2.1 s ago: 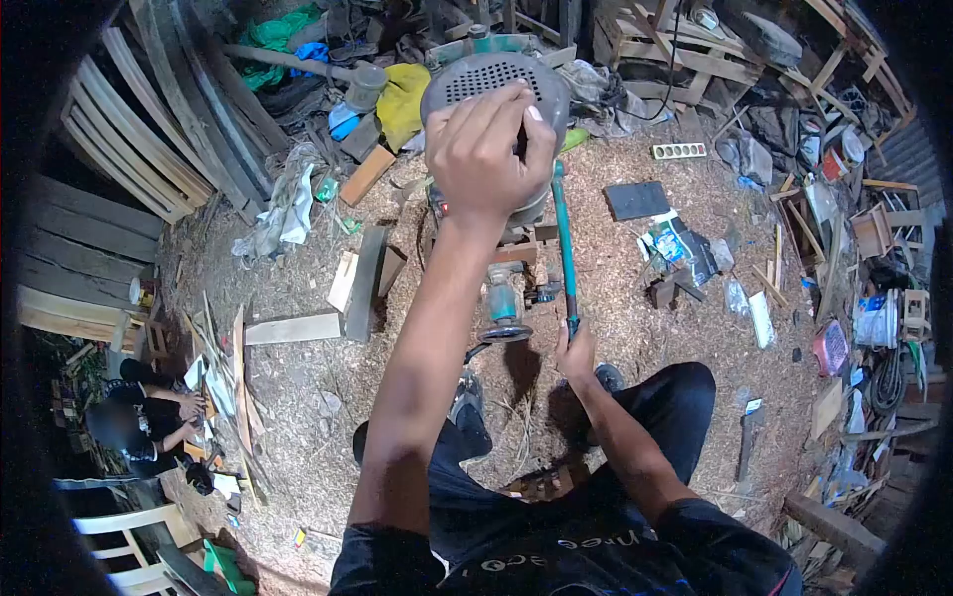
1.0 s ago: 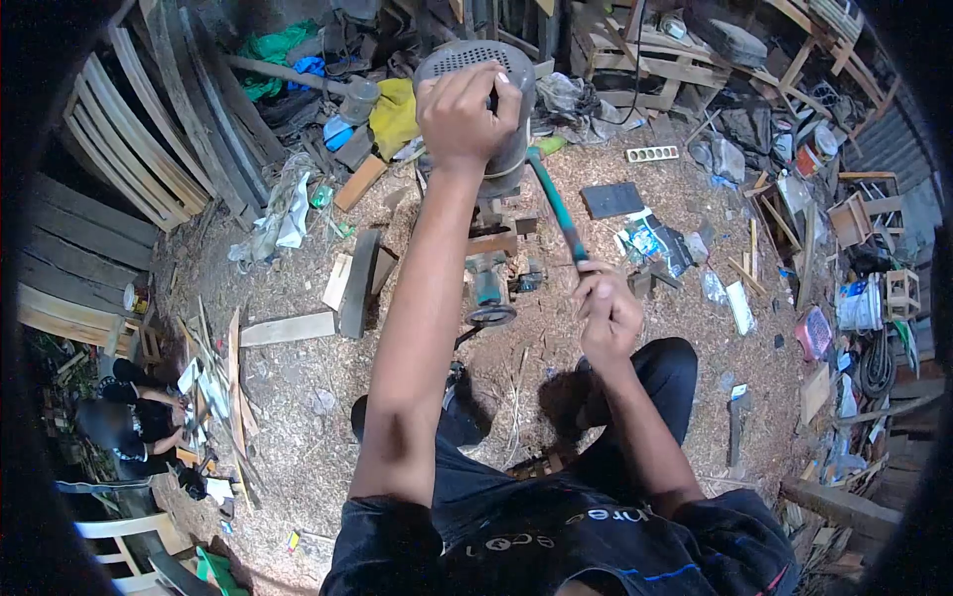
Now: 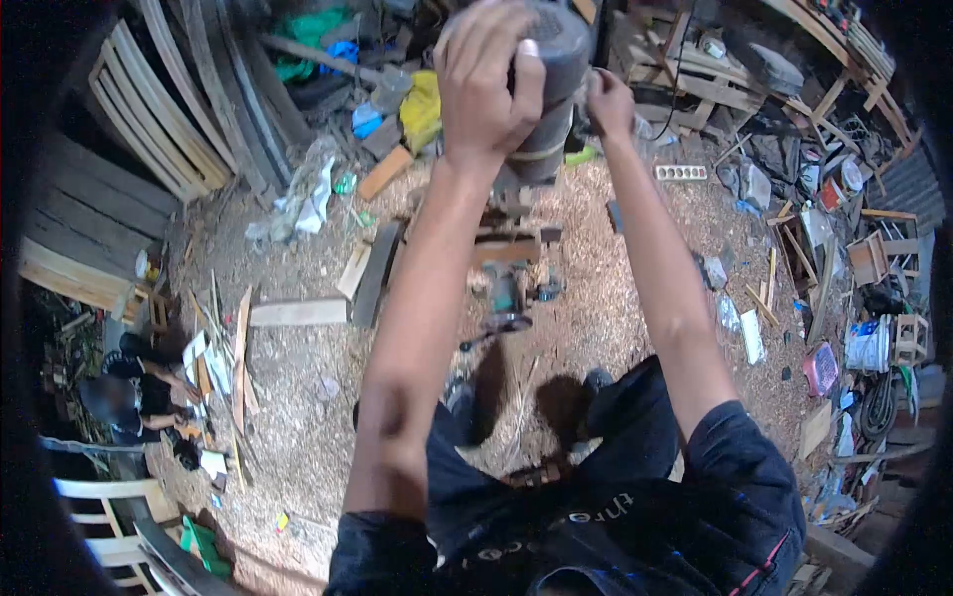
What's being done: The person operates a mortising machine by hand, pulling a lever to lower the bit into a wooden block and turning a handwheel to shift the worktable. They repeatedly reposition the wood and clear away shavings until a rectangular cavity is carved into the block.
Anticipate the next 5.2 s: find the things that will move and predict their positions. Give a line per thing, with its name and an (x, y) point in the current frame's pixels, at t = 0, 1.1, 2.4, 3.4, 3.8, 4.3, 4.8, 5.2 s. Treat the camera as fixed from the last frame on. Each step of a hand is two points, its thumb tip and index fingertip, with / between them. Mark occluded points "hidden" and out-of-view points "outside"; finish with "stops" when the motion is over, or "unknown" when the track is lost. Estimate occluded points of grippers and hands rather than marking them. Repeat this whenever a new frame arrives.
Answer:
green lever with black grip: (593, 67) hidden (559, 12) (590, 247) (578, 254) (573, 253) stops
grey mortiser motor head: (524, 74) (571, 92) (515, 79) (517, 108) (519, 114) (519, 124) (517, 128) (518, 136)
left hand: (532, 44)/(535, 13) (473, 367)/(457, 343) (518, 26)/(525, 20) (536, 124)/(520, 93) (543, 143)/(521, 105) (549, 151)/(526, 117) (548, 156)/(528, 121) (551, 168)/(529, 134)
right hand: (591, 71)/(594, 69) (500, 362)/(512, 312) outside (590, 316)/(603, 291) (578, 319)/(587, 315) (570, 326)/(581, 312) stops

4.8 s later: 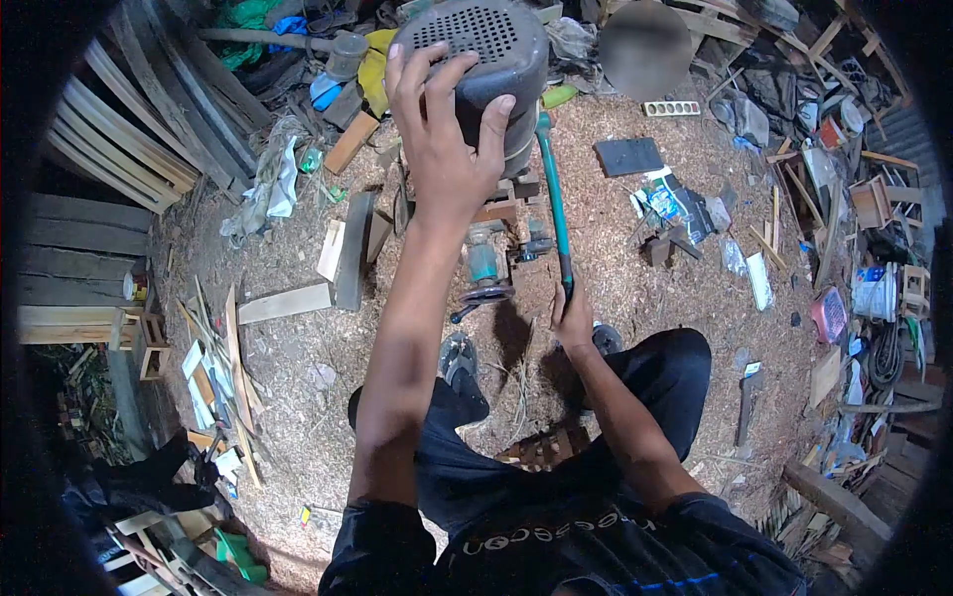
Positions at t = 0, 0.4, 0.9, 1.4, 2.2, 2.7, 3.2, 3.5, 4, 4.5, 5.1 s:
green lever with black grip: (557, 209) (557, 210) (552, 201) (568, 212) outside outside hidden hidden hidden hidden outside
grey mortiser motor head: (476, 72) (478, 81) (473, 70) (475, 57) (464, 7) outside (462, 28) (462, 28) (462, 28) (462, 28) outside
left hand: (509, 99)/(473, 56) (514, 115)/(477, 73) (501, 87)/(464, 48) (503, 75)/(459, 34) outside outside (452, 298)/(435, 278) (481, 326)/(455, 307) (487, 326)/(463, 301) (417, 286)/(406, 271) outside
right hand: (559, 288)/(574, 269) (556, 288)/(569, 271) (556, 278)/(566, 263) (582, 285)/(602, 258) outside outside (526, 308)/(536, 270) (497, 340)/(503, 287) (499, 341)/(495, 285) (512, 283)/(515, 256) outside

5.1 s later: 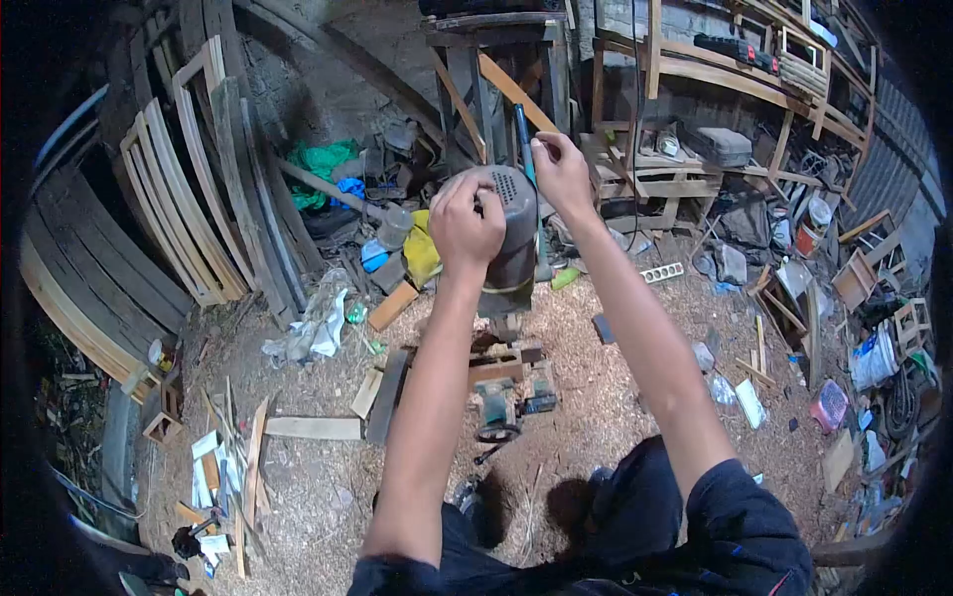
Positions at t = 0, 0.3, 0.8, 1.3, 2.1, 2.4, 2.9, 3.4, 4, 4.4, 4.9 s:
green lever with black grip: (527, 153) (528, 152) (544, 201) (552, 291) (557, 350) (556, 359) (558, 373) (555, 361) stops
grey mortiser motor head: (496, 223) (494, 223) (496, 239) (498, 249) (500, 259) (501, 264) (504, 281) (500, 269) stops
left hand: (486, 189)/(490, 183) (479, 194)/(489, 192) (481, 213)/(492, 211) (484, 230)/(495, 227) (487, 246)/(498, 242) (486, 251)/(501, 245) (495, 277)/(506, 274) (491, 254)/(503, 254) stops
right hand: (532, 142)/(541, 137) (503, 121)/(517, 116) (542, 97)/(531, 127) (595, 273)/(576, 290) (566, 404)/(574, 402) (563, 419)/(569, 417) (562, 434)/(574, 420) (560, 424)/(571, 413) (557, 423)/(569, 411) stops

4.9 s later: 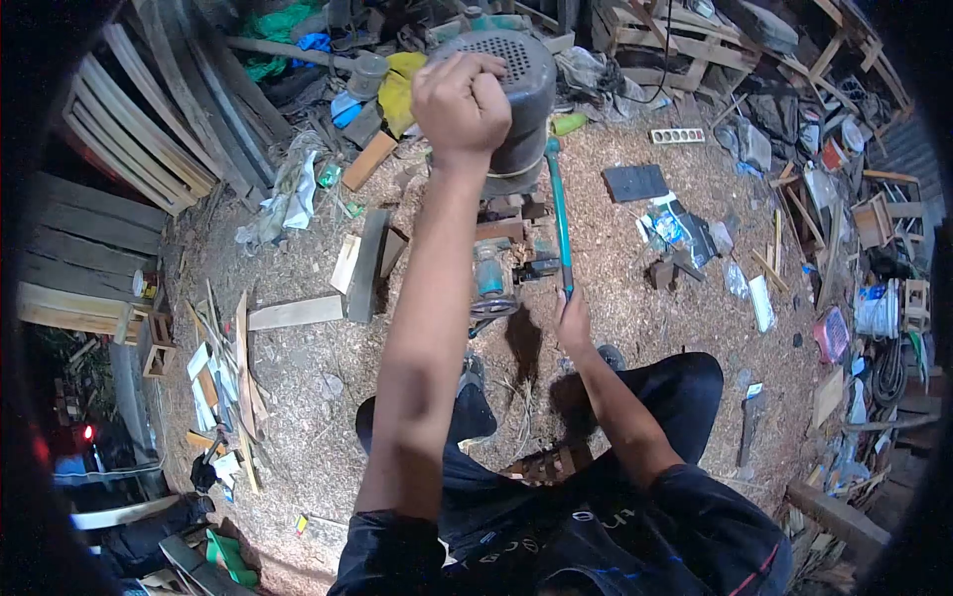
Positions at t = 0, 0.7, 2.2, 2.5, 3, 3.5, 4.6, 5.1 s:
green lever with black grip: (561, 221) (593, 32) hidden hidden hidden hidden hidden hidden
grey mortiser motor head: (496, 97) (494, 56) (482, 52) stops
left hand: (473, 72)/(497, 66) (461, 4)/outside (445, 203)/(424, 179) (466, 295)/(461, 288) (472, 295)/(478, 298) (461, 302)/(470, 294) (497, 337)/(489, 324) (457, 330)/(447, 307)
right hand: (561, 295)/(572, 282) outside (550, 312)/(558, 298) (524, 304)/(530, 293) (506, 300)/(508, 289) (505, 296)/(506, 289) (503, 300)/(503, 296) (516, 295)/(519, 289)

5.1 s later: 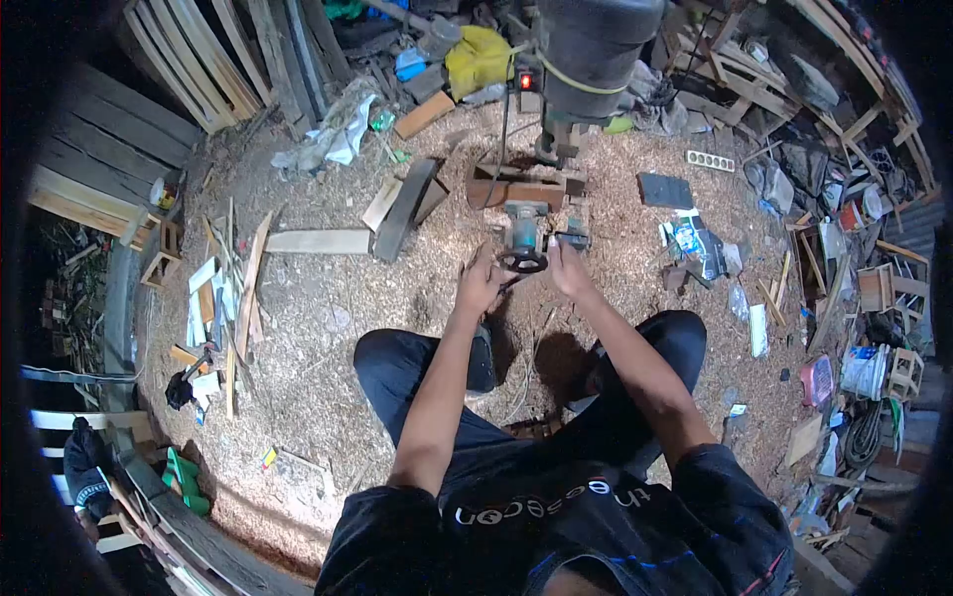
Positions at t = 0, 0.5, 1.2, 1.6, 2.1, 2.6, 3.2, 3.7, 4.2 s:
green lever with black grip: hidden outside outside (662, 24) (663, 56) (669, 95) (653, 151) (665, 70) hidden
black handwheel: (523, 262) (542, 248) stops
grey mortiser motor head: (593, 48) (602, 17) (599, 28) (598, 40) (601, 41) (598, 54) (595, 63) (598, 52) hidden
left hand: (495, 267)/(490, 245) outside outside (614, 5)/(617, 2) (612, 11)/(617, 9) (618, 16)/(613, 12) (612, 27)/(609, 23) (618, 8)/(613, 7) unknown
right hand: (555, 247)/(555, 246) outside outside outside outside (730, 100)/(697, 103) (692, 235)/(662, 225) (747, 26)/(697, 33) unknown

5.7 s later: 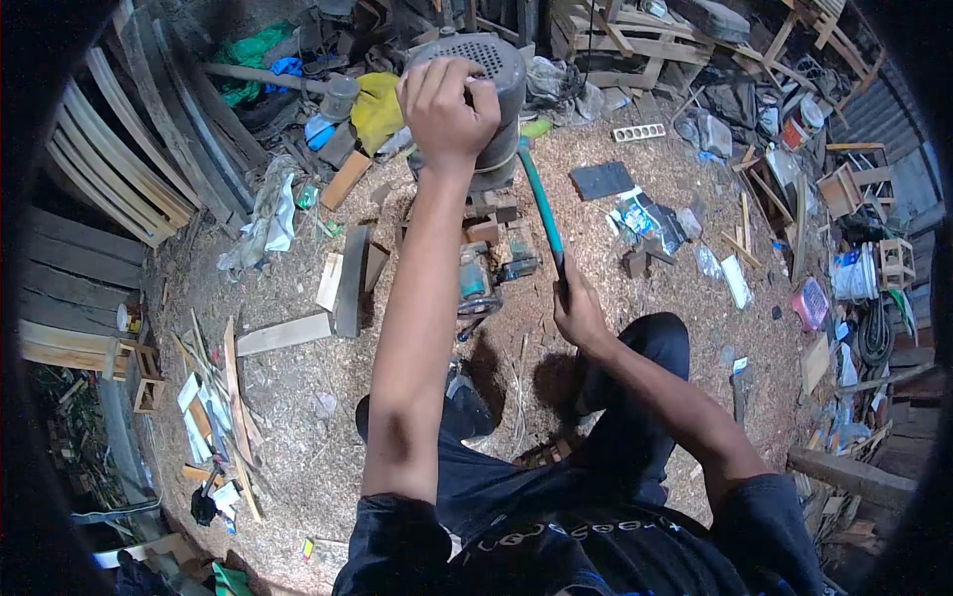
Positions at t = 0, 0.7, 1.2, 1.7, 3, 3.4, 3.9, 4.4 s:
green lever with black grip: (543, 213) (537, 209) (533, 213) (549, 215) outside hidden hidden hidden
grey mortiser motor head: (474, 97) (471, 104) (471, 106) (468, 94) (468, 52) (460, 68) stops
reddish-brown wooden block: (481, 234) (481, 234) (481, 234) (481, 234) (481, 234) (481, 234) (481, 234) (465, 287)
left hand: (475, 80)/(476, 75) (472, 90)/(479, 78) (475, 94)/(480, 82) (474, 72)/(475, 66) outside (416, 163)/(389, 133) (456, 304)/(450, 292) (432, 280)/(426, 268)
right hand: (561, 292)/(571, 251) (544, 297)/(557, 263) (542, 290)/(552, 261) (560, 281)/(569, 246) (494, 10)/(503, 16) (550, 164)/(551, 162) (485, 279)/(489, 264) (537, 225)/(536, 223)

